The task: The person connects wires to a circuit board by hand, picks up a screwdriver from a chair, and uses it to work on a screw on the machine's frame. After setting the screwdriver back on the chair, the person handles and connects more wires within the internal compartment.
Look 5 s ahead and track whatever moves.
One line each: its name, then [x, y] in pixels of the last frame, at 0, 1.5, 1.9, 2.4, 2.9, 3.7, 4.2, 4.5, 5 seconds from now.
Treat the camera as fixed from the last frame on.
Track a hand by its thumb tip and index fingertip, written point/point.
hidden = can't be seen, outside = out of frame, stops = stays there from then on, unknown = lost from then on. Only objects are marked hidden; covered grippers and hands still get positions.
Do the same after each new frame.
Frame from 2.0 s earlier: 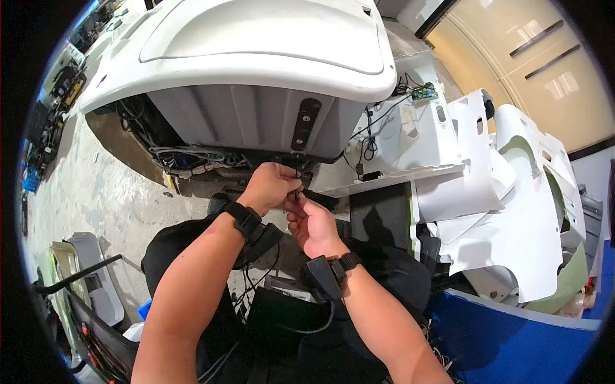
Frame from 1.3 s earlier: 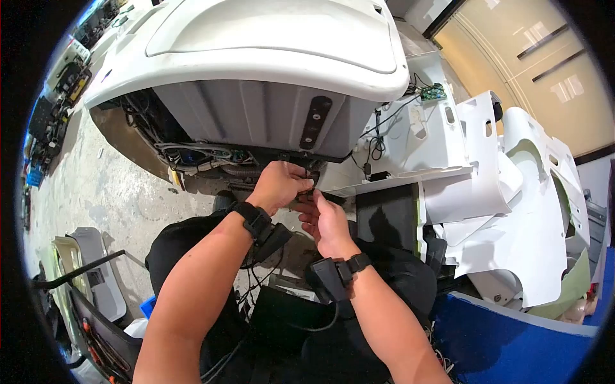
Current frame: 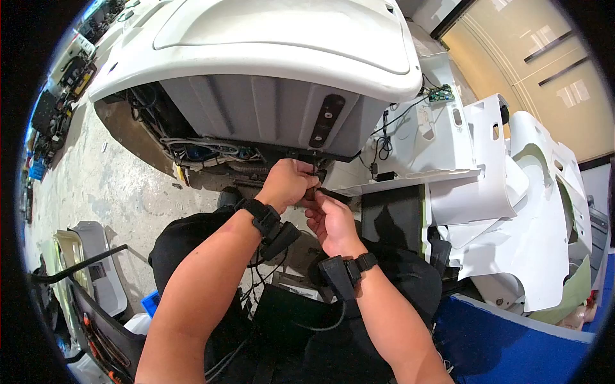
thin black hex key: [315, 179] [317, 183] [316, 187] [305, 185] [304, 199] [304, 233] [290, 205] [284, 207] [267, 223]
small silver screw: [316, 156] [317, 154] [319, 157] [281, 160] hidden hidden hidden hidden hidden
left hand: [317, 181]/[314, 173] [316, 155]/[319, 161] [316, 158]/[319, 161] [282, 165]/[287, 167] [303, 214]/[305, 214] [262, 280]/[267, 260] unknown
right hand: [320, 192]/[311, 194] [319, 194]/[313, 194] [319, 198]/[312, 199] [312, 207]/[304, 213] [306, 228]/[304, 232] [315, 245]/[302, 245] [301, 224]/[293, 224] [296, 232]/[289, 231] [280, 244]/[276, 242]

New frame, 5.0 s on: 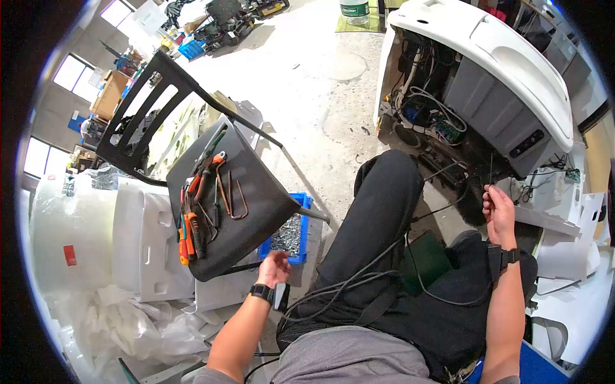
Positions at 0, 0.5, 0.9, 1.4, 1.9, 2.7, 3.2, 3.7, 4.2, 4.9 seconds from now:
thin black hex key: [491, 173] [484, 183] [479, 191] [484, 195] [488, 181] [493, 173] [487, 156] [466, 145] [447, 129] [446, 124]
looped gray cable: [438, 107] [438, 107] [438, 107] [438, 107] [438, 107] [438, 107] [444, 108] [426, 105] [422, 93] [422, 93]
left hand: [278, 250]/[283, 254] [288, 243]/[290, 248] [321, 226]/[325, 226] [470, 101]/[467, 102] [478, 152]/[477, 154] [496, 168]/[492, 170] [475, 139]/[472, 137] [442, 131]/[436, 130] [449, 121]/[448, 128] [448, 119]/[446, 123]
right hand: [492, 188]/[487, 188] [492, 193]/[487, 193] [481, 202]/[476, 205] [485, 203]/[479, 206] [487, 191]/[482, 193] [493, 178]/[487, 175] [487, 169]/[482, 168] [472, 150]/[464, 154] [448, 131]/[444, 131] [443, 133]/[440, 129]

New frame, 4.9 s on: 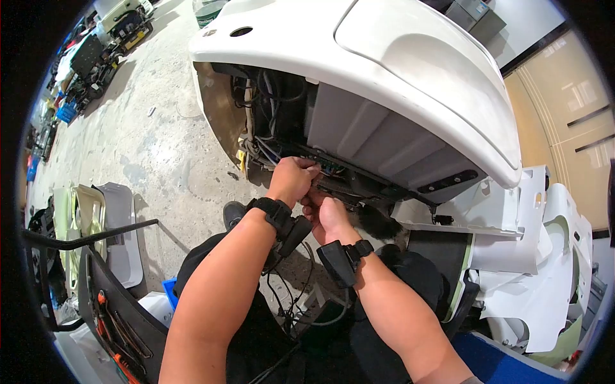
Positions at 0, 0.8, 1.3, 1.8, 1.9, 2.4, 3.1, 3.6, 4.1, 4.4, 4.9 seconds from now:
right hand: [313, 192]/[305, 191] [308, 186]/[300, 189] [306, 186]/[300, 192] [304, 188]/[306, 197] [311, 183]/[300, 195] [313, 187]/[319, 202] [306, 192]/[309, 197] [322, 192]/[310, 199] [310, 188]/[308, 195] [315, 188]/[310, 194] [310, 194]/[313, 195]

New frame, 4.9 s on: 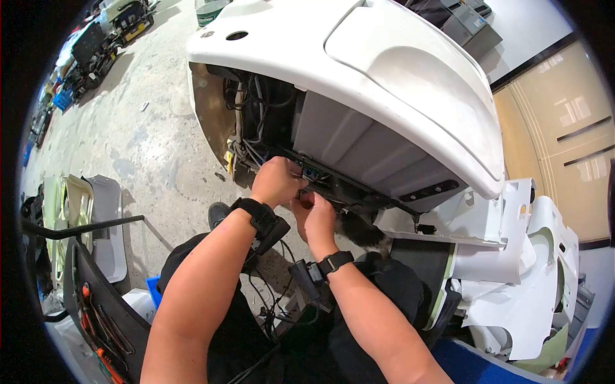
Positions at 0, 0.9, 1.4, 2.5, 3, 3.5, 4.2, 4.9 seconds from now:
right hand: [293, 198]/[296, 200] [296, 197]/[288, 197] [303, 193]/[296, 199] [306, 193]/[296, 198] [299, 197]/[289, 196] [297, 196]/[293, 200] [300, 203]/[291, 202] [304, 201]/[293, 203]

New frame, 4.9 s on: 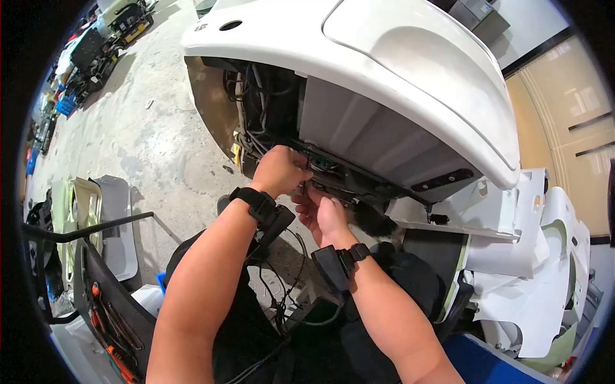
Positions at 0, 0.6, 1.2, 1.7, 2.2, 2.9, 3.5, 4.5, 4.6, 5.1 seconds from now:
thin black hex key: [306, 173] [305, 164] [304, 169] [303, 170] [320, 176] [339, 196] [341, 191] [345, 190] stops
left hand: [307, 176]/[303, 164] [303, 171]/[303, 164] [312, 146]/[306, 149] [307, 152]/[303, 153] [314, 146]/[314, 149] [309, 141]/[316, 148] [309, 141]/[319, 148] [305, 139]/[313, 145] [304, 139]/[313, 146] [300, 137]/[308, 152]
right hand: [312, 187]/[301, 190] [307, 181]/[298, 181] [292, 185]/[293, 188] [291, 189]/[297, 194] [311, 198]/[315, 201] [335, 213]/[342, 214] [337, 214]/[343, 214] [343, 214]/[349, 214] stops

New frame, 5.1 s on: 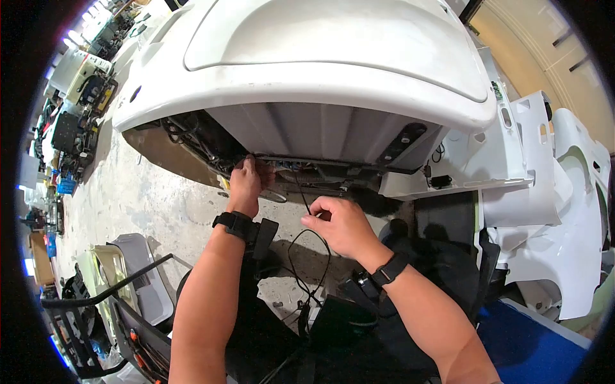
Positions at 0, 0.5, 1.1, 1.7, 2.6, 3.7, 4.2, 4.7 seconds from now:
thin black hex key: [303, 196] [293, 214] [273, 244] [290, 234] [315, 246] [341, 231] [356, 199] [356, 190]
left hand: [252, 156]/[267, 166] [187, 182]/[202, 180] unknown
right hand: [307, 220]/[316, 216] [291, 237]/[301, 226] [283, 260]/[294, 251] [297, 255]/[306, 252] [320, 262]/[322, 255] [346, 239]/[340, 243] [361, 221]/[351, 223] [361, 210]/[353, 217]

